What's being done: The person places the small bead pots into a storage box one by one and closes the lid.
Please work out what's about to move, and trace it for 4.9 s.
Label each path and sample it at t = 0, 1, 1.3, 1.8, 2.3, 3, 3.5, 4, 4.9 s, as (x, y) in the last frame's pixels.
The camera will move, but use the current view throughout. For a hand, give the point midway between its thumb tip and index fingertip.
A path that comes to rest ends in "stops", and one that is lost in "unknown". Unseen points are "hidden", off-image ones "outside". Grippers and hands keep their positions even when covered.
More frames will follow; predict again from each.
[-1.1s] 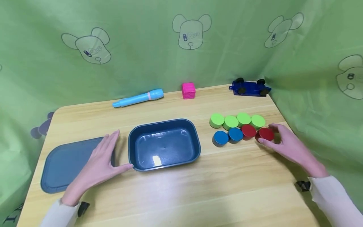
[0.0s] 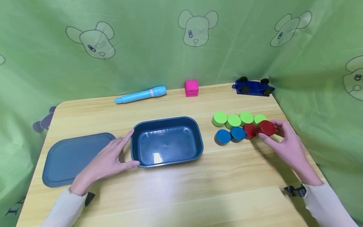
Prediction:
small red bead pot: (265, 129) (192, 132) (175, 131) (156, 134) (148, 134) stops
right hand: (272, 129) (200, 132) (183, 131) (166, 134) (160, 133) (166, 131) (184, 124) (204, 121) (247, 124)

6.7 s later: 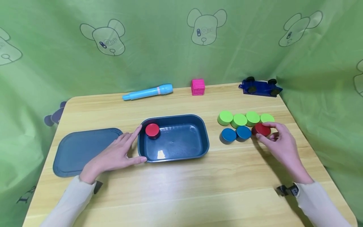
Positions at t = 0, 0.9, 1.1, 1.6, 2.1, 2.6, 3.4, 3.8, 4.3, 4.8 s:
small red bead pot: (261, 131) (231, 125) (219, 123) (192, 123) (174, 127) (167, 130) stops
right hand: (267, 130) (239, 124) (228, 122) (200, 124) (182, 128) (177, 133) (183, 127) (197, 124) (224, 124) (244, 128)

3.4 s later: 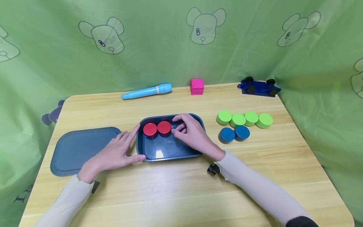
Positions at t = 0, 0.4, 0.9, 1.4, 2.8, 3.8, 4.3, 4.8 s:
small blue bead pot: (242, 133) (242, 133) (242, 133) (241, 131) (244, 133) (223, 124) (200, 124) (183, 126)
right hand: (182, 126) (196, 123) (223, 123) (243, 128) (251, 133) (230, 123) (207, 123) (192, 126)

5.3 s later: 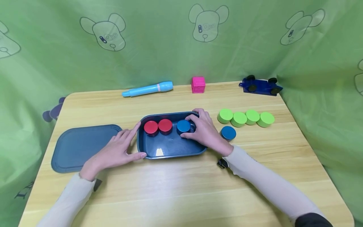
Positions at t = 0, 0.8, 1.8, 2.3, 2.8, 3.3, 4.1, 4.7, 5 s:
small blue bead pot: (228, 133) (228, 133) (228, 133) (228, 134) (228, 134) (226, 134) (212, 125) (195, 126) (193, 128)
right hand: (192, 127) (194, 128) (225, 122) (234, 130) (236, 131) (233, 132) (219, 124) (203, 126) (201, 128)

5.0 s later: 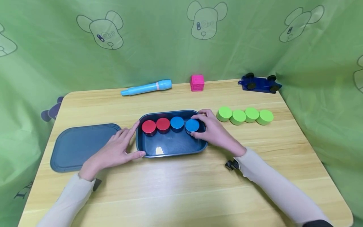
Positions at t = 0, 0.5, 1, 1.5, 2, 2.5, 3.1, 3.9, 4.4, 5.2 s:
right hand: (200, 126) (200, 124) (203, 126) (204, 123) (218, 121) (238, 119) (256, 120) (272, 117) stops

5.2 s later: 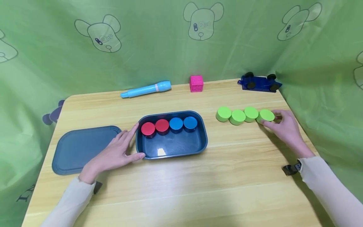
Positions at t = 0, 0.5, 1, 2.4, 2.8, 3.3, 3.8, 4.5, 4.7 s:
small green bead pot: (265, 117) (270, 115) (260, 115) (201, 124) (183, 130) (163, 141) (155, 144) (148, 144) (148, 144)
right hand: (273, 117) (277, 116) (267, 115) (211, 125) (192, 131) (172, 141) (165, 144) (164, 142) (167, 140)

